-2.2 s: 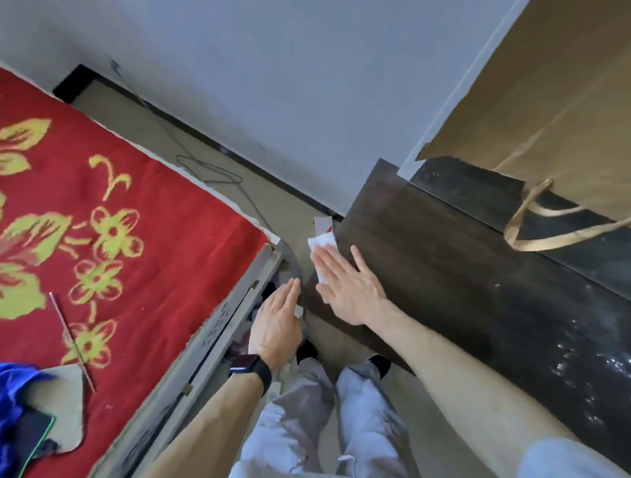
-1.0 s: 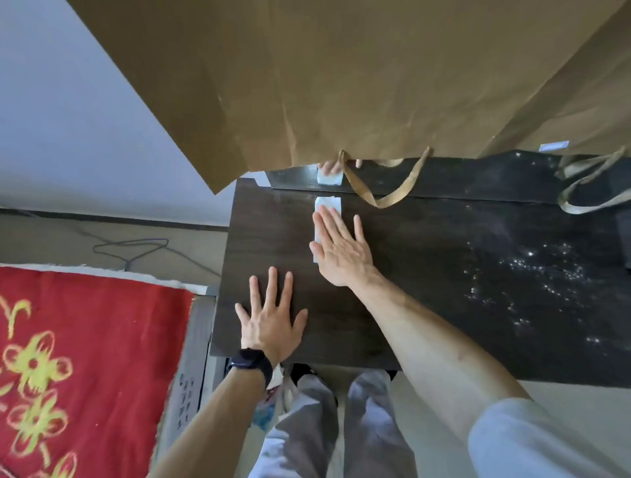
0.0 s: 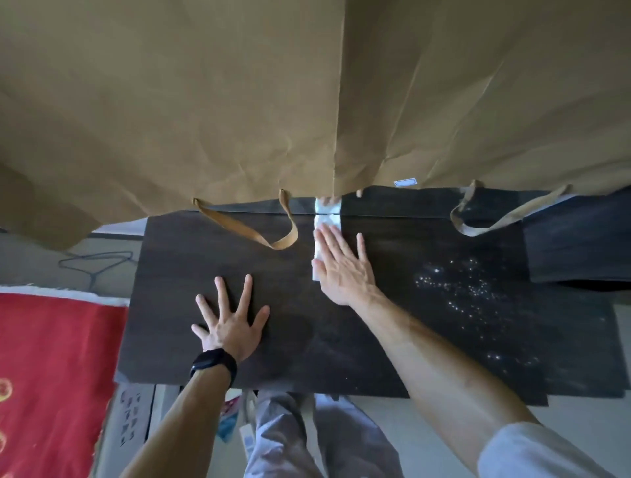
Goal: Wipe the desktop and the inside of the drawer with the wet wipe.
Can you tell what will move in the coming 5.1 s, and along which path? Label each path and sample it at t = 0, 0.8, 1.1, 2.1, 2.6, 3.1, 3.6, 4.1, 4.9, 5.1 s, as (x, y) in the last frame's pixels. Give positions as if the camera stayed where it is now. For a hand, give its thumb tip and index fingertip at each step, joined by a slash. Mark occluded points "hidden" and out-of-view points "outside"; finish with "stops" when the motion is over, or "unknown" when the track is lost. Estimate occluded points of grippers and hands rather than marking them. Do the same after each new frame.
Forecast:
white wet wipe: (325, 242) (455, 245) (503, 244) (503, 250) (496, 275) (520, 337) (483, 267) (415, 302) (407, 317) (497, 323)
left hand: (267, 306)/(248, 277) (362, 287)/(348, 254) (362, 289)/(349, 254) (362, 288)/(349, 254) (359, 289)/(347, 255) (361, 292)/(347, 258) (351, 313)/(338, 280) (313, 337)/(298, 305) (293, 349)/(270, 323) (295, 349)/(271, 322)
right hand: (319, 258)/(322, 230) (448, 252)/(458, 231) (496, 249)/(523, 235) (493, 254)/(515, 244) (483, 282)/(506, 270) (506, 337)/(543, 334) (469, 279)/(487, 253) (426, 333)/(408, 293) (380, 341)/(396, 306) (456, 323)/(488, 300)

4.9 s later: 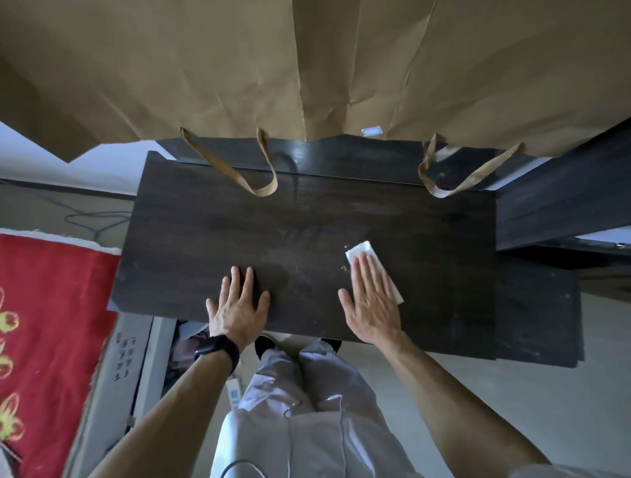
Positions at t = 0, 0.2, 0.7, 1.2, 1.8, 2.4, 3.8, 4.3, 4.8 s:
white wet wipe: (373, 270) (454, 280) (339, 270) (321, 237) (280, 234) (248, 239) (150, 300) (310, 307) (327, 304)
left hand: (265, 290)/(247, 267) (267, 290)/(248, 267) (262, 296)/(248, 270) (244, 301)/(226, 275) (241, 300)/(225, 274) (231, 304)/(215, 280) (103, 325)/(104, 285) (191, 306)/(199, 277) (224, 307)/(236, 280)
right hand: (346, 289)/(364, 260) (417, 279)/(449, 261) (318, 296)/(327, 263) (301, 254)/(312, 230) (265, 254)/(273, 225) (234, 263)/(235, 234) (135, 328)/(135, 296) (281, 302)/(314, 292) (301, 312)/(322, 289)

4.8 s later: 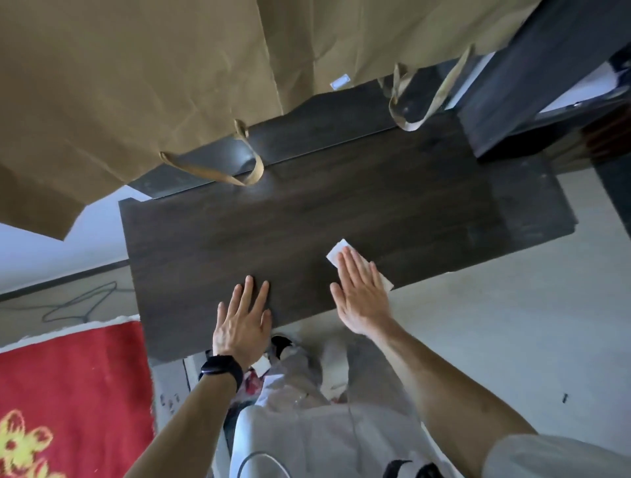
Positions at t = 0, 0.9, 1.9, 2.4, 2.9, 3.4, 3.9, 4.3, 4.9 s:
white wet wipe: (357, 266) (495, 217) (495, 202) (500, 204) (503, 213) (493, 198) (508, 205) (513, 238) (522, 244)
left hand: (266, 309)/(263, 283) (371, 269)/(354, 244) (388, 249)/(385, 222) (419, 233)/(405, 208) (476, 232)/(457, 206) (483, 234)/(469, 207) (483, 234)/(468, 210) (483, 234)/(466, 209) (489, 204)/(470, 185)
right hand: (337, 284)/(345, 256) (475, 223)/(486, 203) (472, 205)/(490, 187) (478, 206)/(493, 188) (505, 217)/(493, 209) (504, 199)/(485, 203) (524, 197)/(498, 197) (518, 222)/(493, 222) (524, 222)/(496, 221)

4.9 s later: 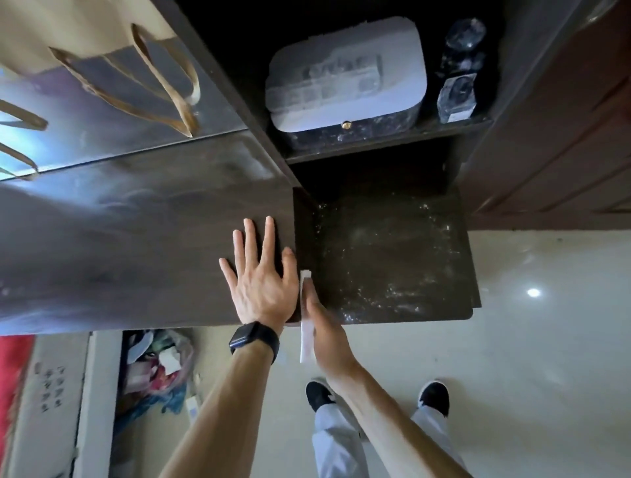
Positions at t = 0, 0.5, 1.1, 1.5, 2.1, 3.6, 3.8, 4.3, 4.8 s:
white wet wipe: (306, 315) (314, 294) (330, 304) (326, 296) (323, 302) (320, 218) (321, 216) (348, 215) (326, 206)
right hand: (307, 286)/(293, 275) (320, 324)/(317, 284) (335, 334)/(335, 309) (324, 327)/(335, 311) (332, 312)/(328, 304) (323, 252)/(321, 214) (322, 248)/(320, 210) (345, 238)/(349, 207) (320, 221)/(333, 189)

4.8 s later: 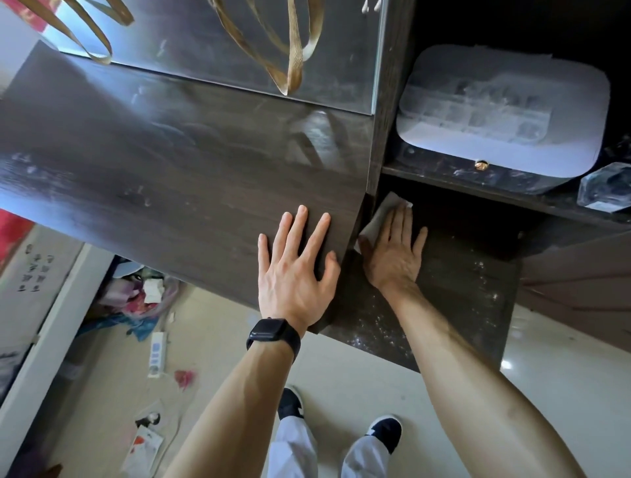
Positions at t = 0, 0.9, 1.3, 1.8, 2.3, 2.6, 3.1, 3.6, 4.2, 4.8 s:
white wet wipe: (381, 222) (374, 223) (358, 269) (361, 245) (360, 247) (358, 247) (360, 262) (363, 250) (361, 239) (360, 240)
right hand: (368, 234)/(396, 207) (363, 242)/(381, 214) (351, 288)/(357, 256) (355, 256)/(369, 227) (353, 257)/(369, 224) (350, 253)/(367, 219) (357, 261)/(365, 229) (375, 252)/(375, 233) (363, 241)/(374, 232) (372, 231)/(374, 231)

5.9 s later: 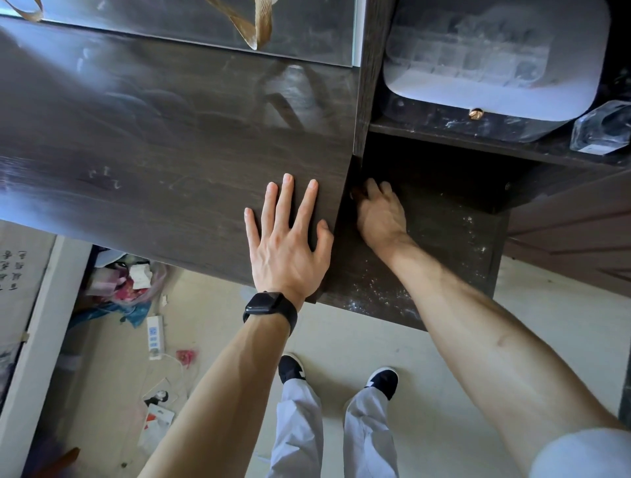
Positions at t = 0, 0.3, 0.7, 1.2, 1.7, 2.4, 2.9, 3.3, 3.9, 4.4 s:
white wet wipe: hidden hidden (341, 298) (360, 248) (357, 214) (358, 277) (338, 281) (335, 291) (335, 294) (324, 286)
right hand: (360, 205)/(358, 187) (361, 192)/(360, 179) (345, 298)/(332, 283) (383, 275)/(362, 245) (368, 237)/(359, 214) (368, 272)/(358, 259) (340, 273)/(337, 268) (337, 279)/(330, 272) (336, 273)/(336, 273) (331, 273)/(332, 268)

